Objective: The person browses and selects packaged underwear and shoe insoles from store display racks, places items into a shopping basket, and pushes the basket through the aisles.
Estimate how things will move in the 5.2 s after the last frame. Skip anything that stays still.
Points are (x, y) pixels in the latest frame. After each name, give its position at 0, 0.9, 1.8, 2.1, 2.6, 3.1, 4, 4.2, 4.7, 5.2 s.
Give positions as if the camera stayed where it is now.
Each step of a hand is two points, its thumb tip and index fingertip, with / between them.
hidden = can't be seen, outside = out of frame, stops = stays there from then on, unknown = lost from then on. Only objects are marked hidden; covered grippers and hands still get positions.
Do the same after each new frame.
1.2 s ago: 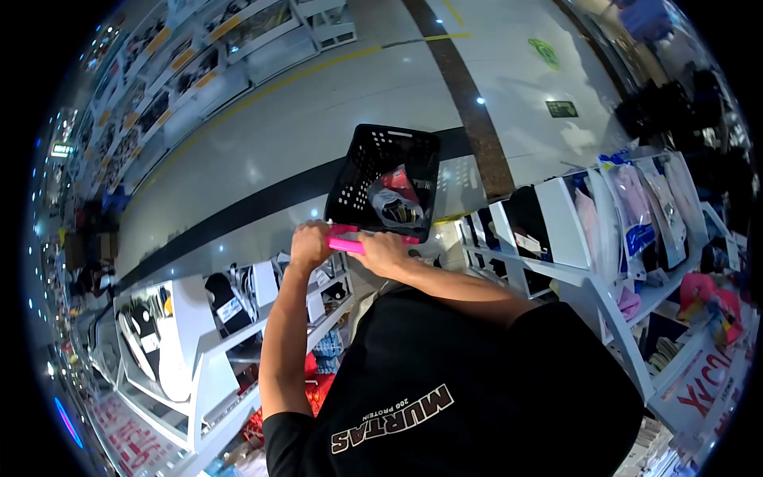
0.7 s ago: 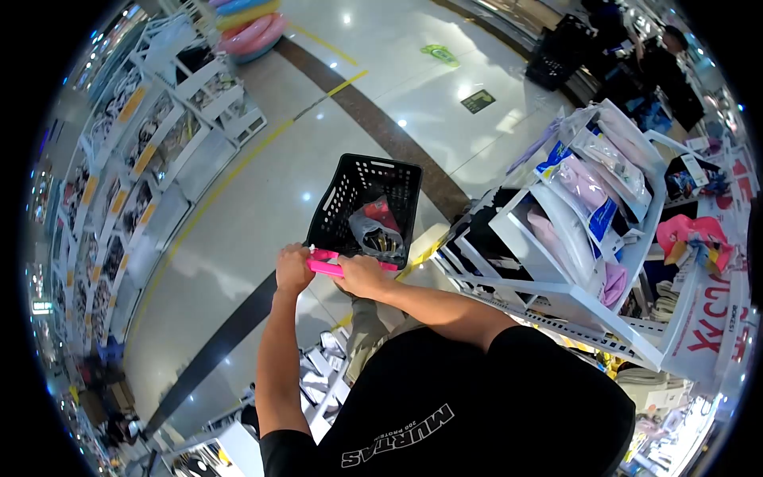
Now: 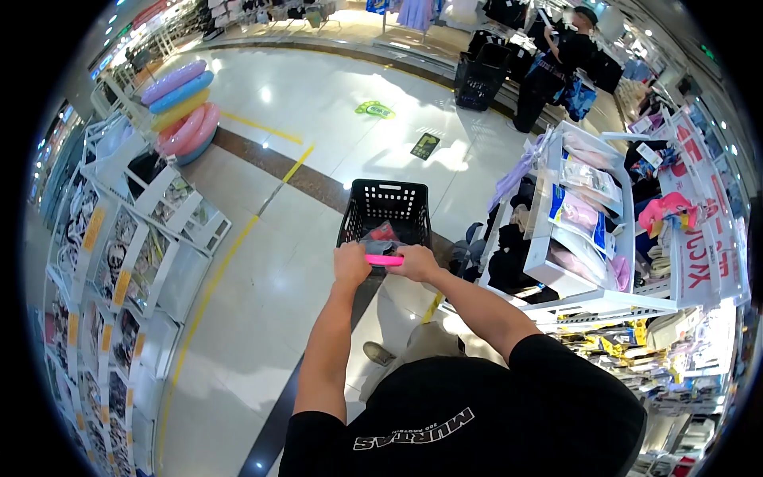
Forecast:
black shopping basket with pink handle: (385, 224) (420, 146) (436, 90) (455, 85) (489, 92) (519, 96) (552, 99) (557, 105) (582, 127) (609, 149)
left hand: (364, 259)/(362, 255) (380, 162)/(377, 162) (416, 104)/(416, 101) (430, 90)/(430, 88) (457, 83)/(456, 80) (491, 83)/(490, 82) (536, 93)/(537, 93) (540, 96)/(545, 98) (567, 114)/(567, 114) (594, 137)/(593, 136)
right hand: (388, 269)/(401, 262) (396, 173)/(408, 176) (426, 105)/(436, 111) (435, 95)/(444, 101) (461, 86)/(467, 94) (494, 86)/(498, 93) (538, 96)/(545, 97) (543, 103)/(547, 104) (568, 119)/(571, 120) (597, 142)/(598, 144)

